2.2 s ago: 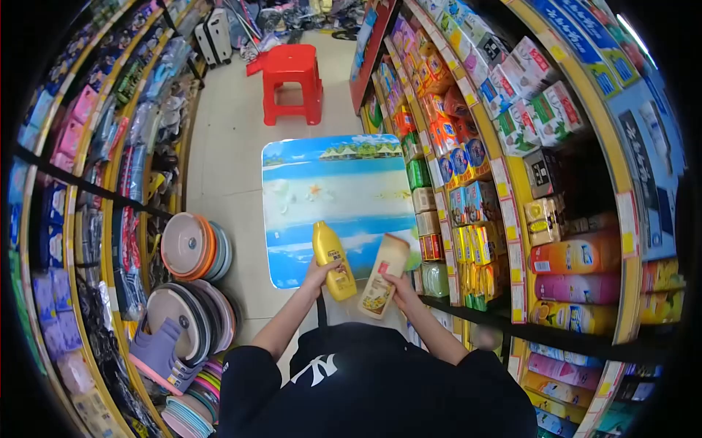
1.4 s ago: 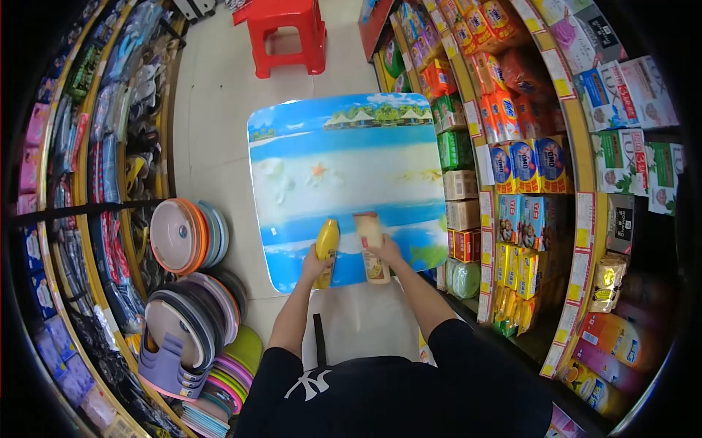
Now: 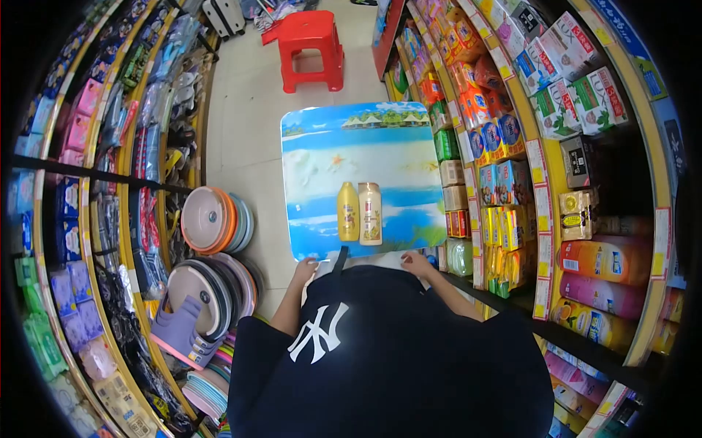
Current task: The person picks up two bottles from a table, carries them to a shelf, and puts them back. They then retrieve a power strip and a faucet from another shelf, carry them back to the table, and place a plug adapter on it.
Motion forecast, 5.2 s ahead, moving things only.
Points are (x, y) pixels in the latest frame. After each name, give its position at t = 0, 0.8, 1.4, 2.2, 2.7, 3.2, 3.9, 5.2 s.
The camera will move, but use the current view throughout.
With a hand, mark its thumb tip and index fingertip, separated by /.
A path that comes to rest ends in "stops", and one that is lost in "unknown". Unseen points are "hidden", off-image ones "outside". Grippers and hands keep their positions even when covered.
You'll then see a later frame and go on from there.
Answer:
left hand: (317, 262)/(315, 258) (325, 256)/(324, 253) (326, 260)/(323, 257) (325, 258)/(323, 255) (325, 258)/(324, 255) (329, 258)/(327, 256) (329, 258)/(326, 255) (343, 248)/(338, 242)
right hand: (403, 264)/(403, 258) (406, 261)/(407, 254) (407, 264)/(407, 257) (406, 262)/(406, 256) (407, 264)/(407, 258) (410, 267)/(411, 261) (409, 266)/(410, 261) (387, 245)/(388, 237)

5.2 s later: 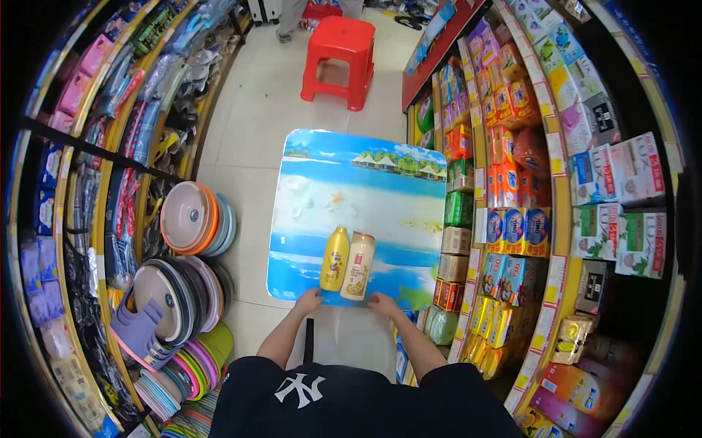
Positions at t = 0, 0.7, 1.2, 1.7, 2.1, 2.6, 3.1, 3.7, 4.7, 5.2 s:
yellow shampoo bottle: (335, 260) (339, 258) (338, 279) (369, 322) (299, 435) outside outside outside outside outside
cream bottle with brown cap: (358, 266) (357, 265) (361, 277) (464, 309) (544, 413) outside outside outside outside outside
left hand: (322, 297)/(318, 289) (347, 271)/(332, 264) (346, 293)/(343, 281) (360, 357)/(376, 326) outside outside outside outside outside outside
right hand: (369, 304)/(372, 294) (350, 270)/(353, 260) (357, 284)/(361, 269) (480, 308)/(452, 298) (550, 409)/(523, 419) outside outside outside outside outside

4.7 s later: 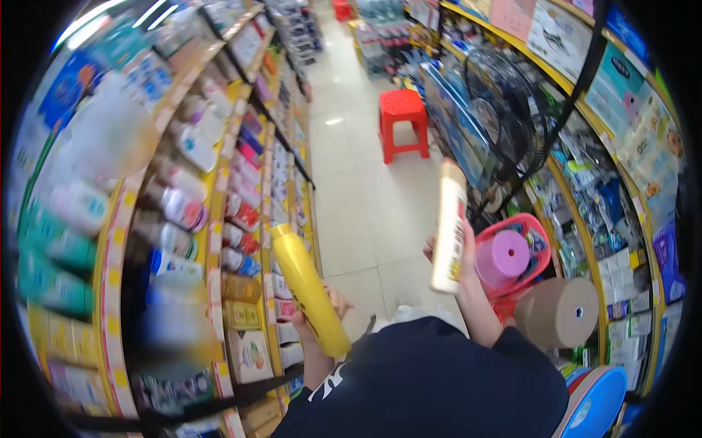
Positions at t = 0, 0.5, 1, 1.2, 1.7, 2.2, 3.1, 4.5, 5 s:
yellow shampoo bottle: (309, 290) (293, 136) (288, 85) (289, 77) (289, 54) (281, 42) (278, 67) (262, 78) (262, 82)
cream bottle with brown cap: (450, 227) (385, 106) (361, 76) (347, 61) (308, 52) (286, 47) (290, 43) (298, 41) (291, 45)
left hand: (293, 313)/(326, 284) (284, 142)/(302, 135) (288, 88)/(289, 88) (291, 78)/(290, 80) (294, 53)/(291, 56) (282, 45)/(279, 43) (282, 64)/(279, 67) (265, 76)/(260, 79) (286, 72)/(285, 77)
right hand: (464, 221)/(441, 226) (392, 100)/(385, 105) (366, 69)/(361, 74) (350, 56)/(347, 60) (308, 47)/(307, 52) (288, 45)/(286, 49) (288, 40)/(287, 43) (295, 38)/(295, 42) (288, 42)/(288, 46)

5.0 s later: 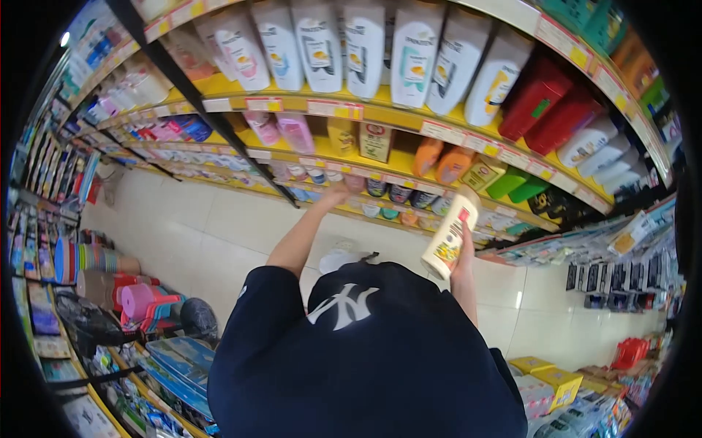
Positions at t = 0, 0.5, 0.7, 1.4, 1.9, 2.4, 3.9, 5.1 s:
cream bottle with brown cap: (451, 232) (431, 220) (428, 216) (430, 214) (434, 213) (436, 217) (403, 173) (397, 150)
left hand: (353, 194)/(350, 190) (359, 189)/(357, 181) (363, 175)/(359, 164) (343, 116)/(337, 101) (336, 135)/(323, 122) (376, 143)/(370, 136) (371, 198)/(371, 190) (346, 140)/(344, 128)
right hand: (465, 224)/(451, 221) (441, 215)/(432, 211) (435, 214)/(431, 209) (436, 214)/(433, 208) (440, 211)/(438, 207) (440, 217)/(439, 212) (395, 177)/(410, 167) (391, 151)/(406, 143)

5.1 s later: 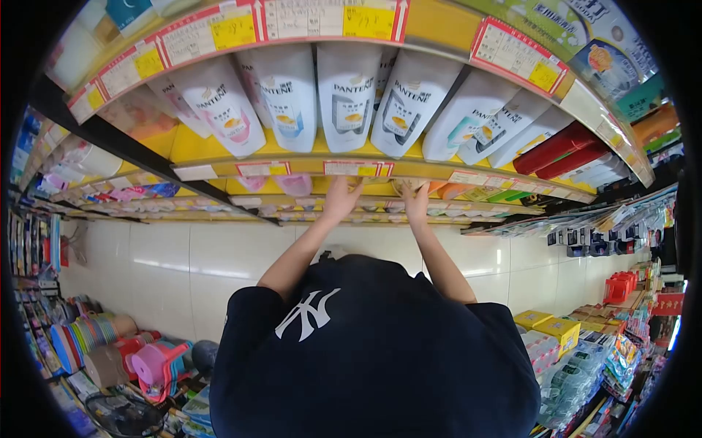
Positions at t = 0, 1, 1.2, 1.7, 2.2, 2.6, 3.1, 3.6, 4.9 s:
left hand: (359, 186)/(352, 171) (288, 267)/(286, 268) (313, 280)/(313, 280) (322, 324)/(319, 323) (271, 342)/(275, 340) (253, 369)/(258, 368) (215, 371)/(220, 368) (214, 437)/(215, 437) outside
right hand: (404, 186)/(417, 176) (386, 267)/(384, 262) (391, 256)/(393, 255) (367, 267)/(368, 264) (281, 255)/(282, 253) (207, 321)/(209, 318) (162, 293)/(164, 291) (191, 435)/(193, 434) outside

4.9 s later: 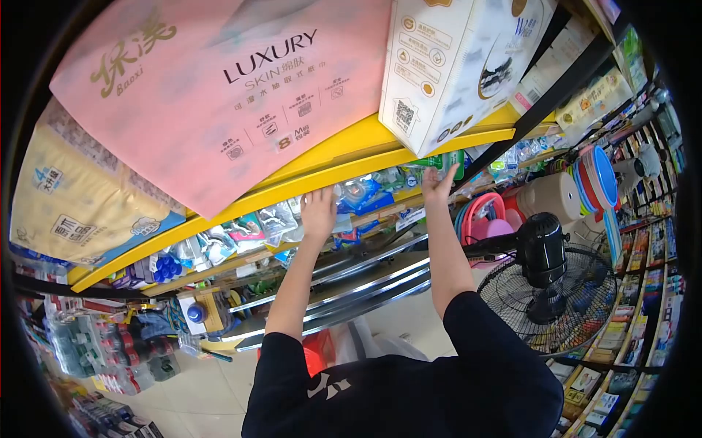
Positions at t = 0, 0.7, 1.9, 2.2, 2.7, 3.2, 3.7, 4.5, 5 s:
white power strip in green and clear packaging: (434, 162) (429, 172) (438, 290) (438, 318) (513, 414) (571, 415) (615, 389) (649, 319) (650, 285)
left hand: (333, 202)/(332, 181) (332, 202)/(333, 180) (360, 238)/(354, 216) (367, 317)/(374, 309) outside/(476, 420) (542, 428)/(550, 409) (582, 402)/(582, 400) (644, 312)/(643, 309) (648, 278)/(647, 276)
right hand: (458, 165)/(441, 166) (448, 169)/(444, 165) (479, 281)/(467, 270) (490, 311)/(474, 297) (538, 409)/(539, 398) (573, 416)/(576, 402) (605, 406)/(606, 396) (612, 337)/(617, 334) (638, 303)/(635, 297)

